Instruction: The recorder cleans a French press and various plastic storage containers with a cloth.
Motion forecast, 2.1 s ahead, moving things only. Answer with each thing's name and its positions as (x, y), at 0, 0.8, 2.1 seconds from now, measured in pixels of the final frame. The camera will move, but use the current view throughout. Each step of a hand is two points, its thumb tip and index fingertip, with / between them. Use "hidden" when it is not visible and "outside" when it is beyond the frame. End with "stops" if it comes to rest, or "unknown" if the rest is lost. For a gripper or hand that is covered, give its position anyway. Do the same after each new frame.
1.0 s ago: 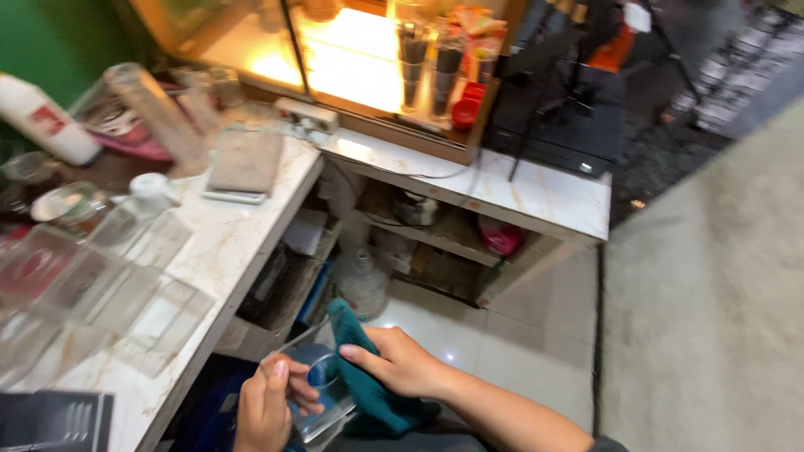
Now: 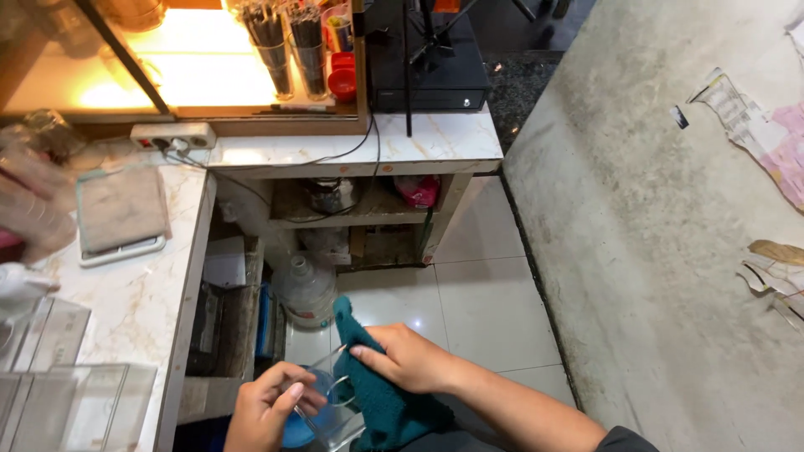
clear plastic lid with round hole: (334, 399) (334, 176) (322, 130)
teal cloth: (387, 399) (371, 184) (341, 155)
left hand: (298, 375)/(315, 381) (302, 169)/(328, 185) (299, 109)/(312, 130)
right hand: (355, 351)/(357, 356) (360, 155)/(358, 165) (345, 129)/(340, 143)

